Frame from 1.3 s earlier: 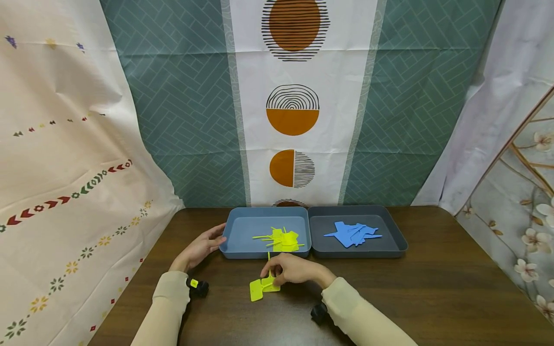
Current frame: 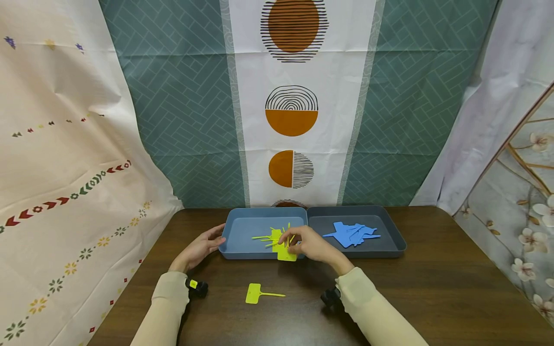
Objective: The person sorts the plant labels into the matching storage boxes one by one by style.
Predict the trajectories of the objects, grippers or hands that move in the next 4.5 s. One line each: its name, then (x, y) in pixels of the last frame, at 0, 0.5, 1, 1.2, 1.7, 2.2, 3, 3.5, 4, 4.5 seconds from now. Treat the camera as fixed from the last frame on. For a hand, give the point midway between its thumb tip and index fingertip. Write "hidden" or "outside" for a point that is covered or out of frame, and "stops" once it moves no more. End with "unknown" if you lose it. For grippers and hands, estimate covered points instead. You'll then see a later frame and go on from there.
yellow T-shaped plant label: (287, 255) (293, 243) (293, 226) (291, 224) (282, 222) hidden hidden hidden hidden hidden
right hand: (282, 248) (288, 236) (287, 219) (284, 217) (274, 217) (277, 221) (272, 243) (266, 255) (259, 268) (253, 279)

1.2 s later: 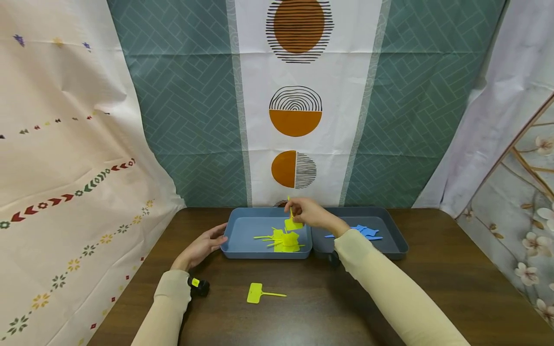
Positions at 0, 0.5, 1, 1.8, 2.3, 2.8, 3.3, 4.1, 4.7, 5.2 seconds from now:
yellow T-shaped plant label: (255, 293) (255, 293) (255, 293) (255, 293) (255, 293) (255, 293) (255, 293) (255, 292) (256, 290) (259, 280)
right hand: (287, 217) (276, 217) (279, 221) (275, 243) (268, 255) (261, 268) (255, 279) (249, 293) (251, 294) (255, 276)

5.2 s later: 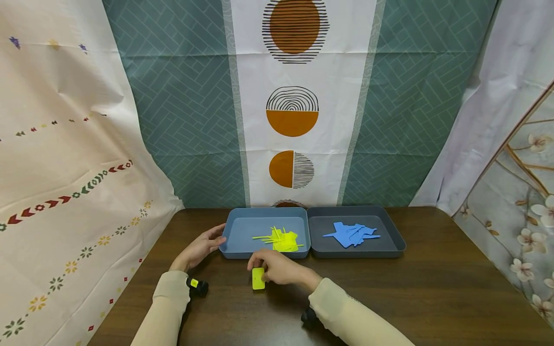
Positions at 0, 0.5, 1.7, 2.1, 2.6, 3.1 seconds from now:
yellow T-shaped plant label: (258, 279) (271, 261) (275, 235) (270, 230) (266, 225) (269, 245)
right hand: (254, 275) (266, 256) (268, 228) (264, 223) (262, 216) (268, 215)

